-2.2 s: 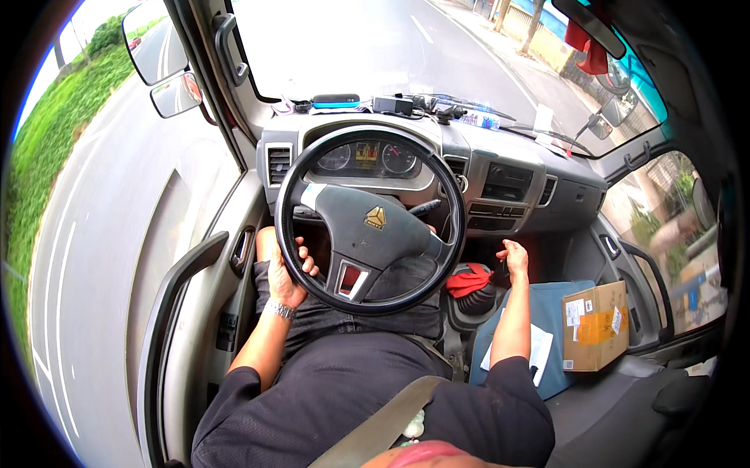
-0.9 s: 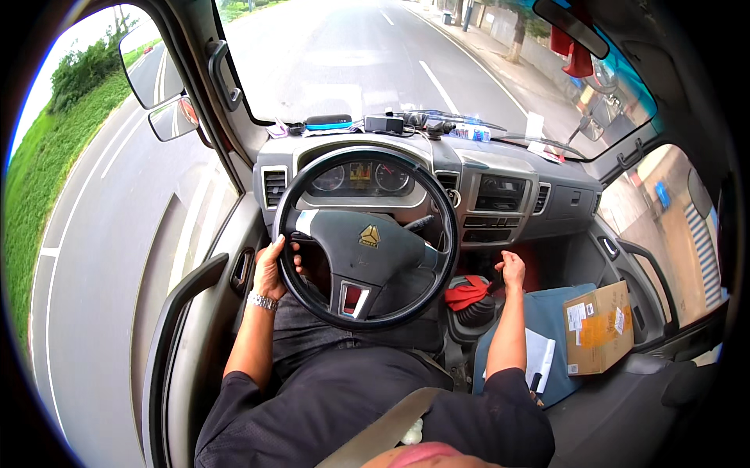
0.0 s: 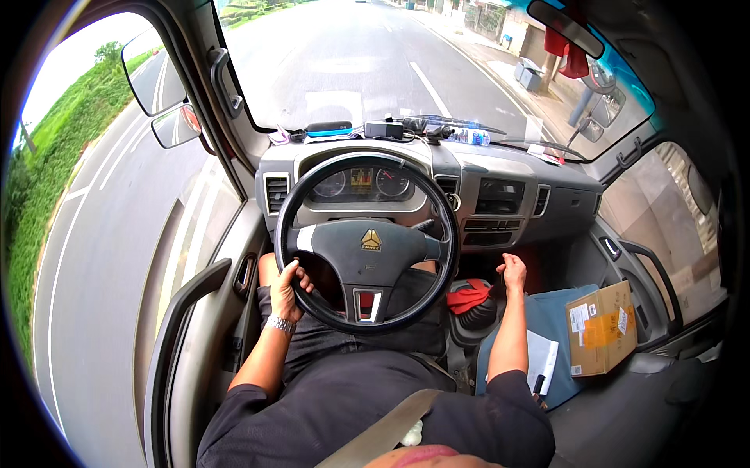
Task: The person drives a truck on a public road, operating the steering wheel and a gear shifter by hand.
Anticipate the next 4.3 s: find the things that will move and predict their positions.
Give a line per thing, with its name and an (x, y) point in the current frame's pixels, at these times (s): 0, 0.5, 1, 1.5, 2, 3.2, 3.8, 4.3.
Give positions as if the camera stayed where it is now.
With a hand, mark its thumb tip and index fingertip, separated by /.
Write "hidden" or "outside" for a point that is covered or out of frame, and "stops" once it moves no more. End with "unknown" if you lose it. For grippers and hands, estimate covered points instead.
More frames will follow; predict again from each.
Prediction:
left hand: (292, 262)/(296, 262) (295, 258)/(298, 257) (298, 263)/(300, 264) (296, 266)/(298, 264) (293, 264)/(295, 267) (294, 266)/(299, 264) (297, 256)/(302, 256) (283, 205)/(270, 189)
right hand: (505, 256)/(502, 256) (505, 249)/(502, 249) (504, 253)/(501, 253) (503, 254)/(500, 254) (502, 258)/(499, 254) (509, 273)/(504, 269) stops

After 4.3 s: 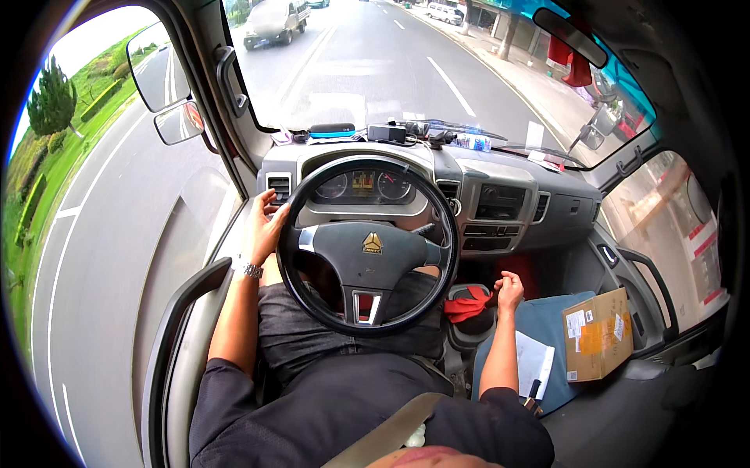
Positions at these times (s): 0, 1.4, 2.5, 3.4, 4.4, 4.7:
left hand: (286, 206)/(273, 190) (297, 198)/(289, 197) (295, 208)/(284, 203) (302, 204)/(291, 199) stops

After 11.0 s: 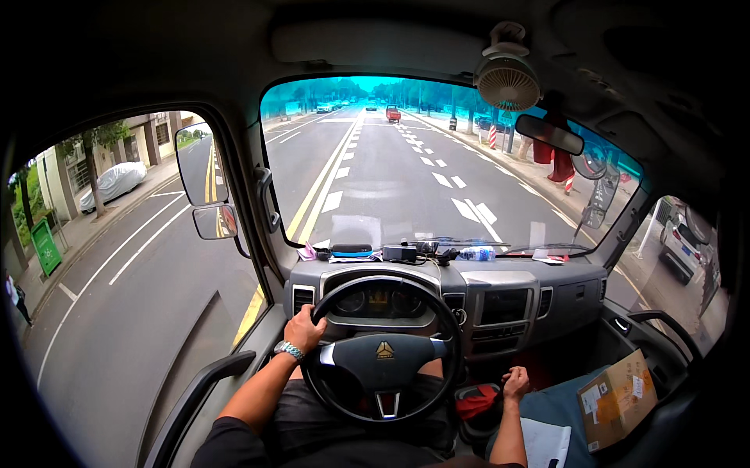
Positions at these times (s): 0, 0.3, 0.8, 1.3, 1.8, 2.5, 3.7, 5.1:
left hand: (325, 318)/(313, 309) (322, 326)/(309, 317) (322, 323)/(311, 315) (322, 325)/(311, 317) (321, 319)/(312, 313) (323, 319)/(313, 315) (325, 310)/(316, 308) (324, 296)/(320, 299)

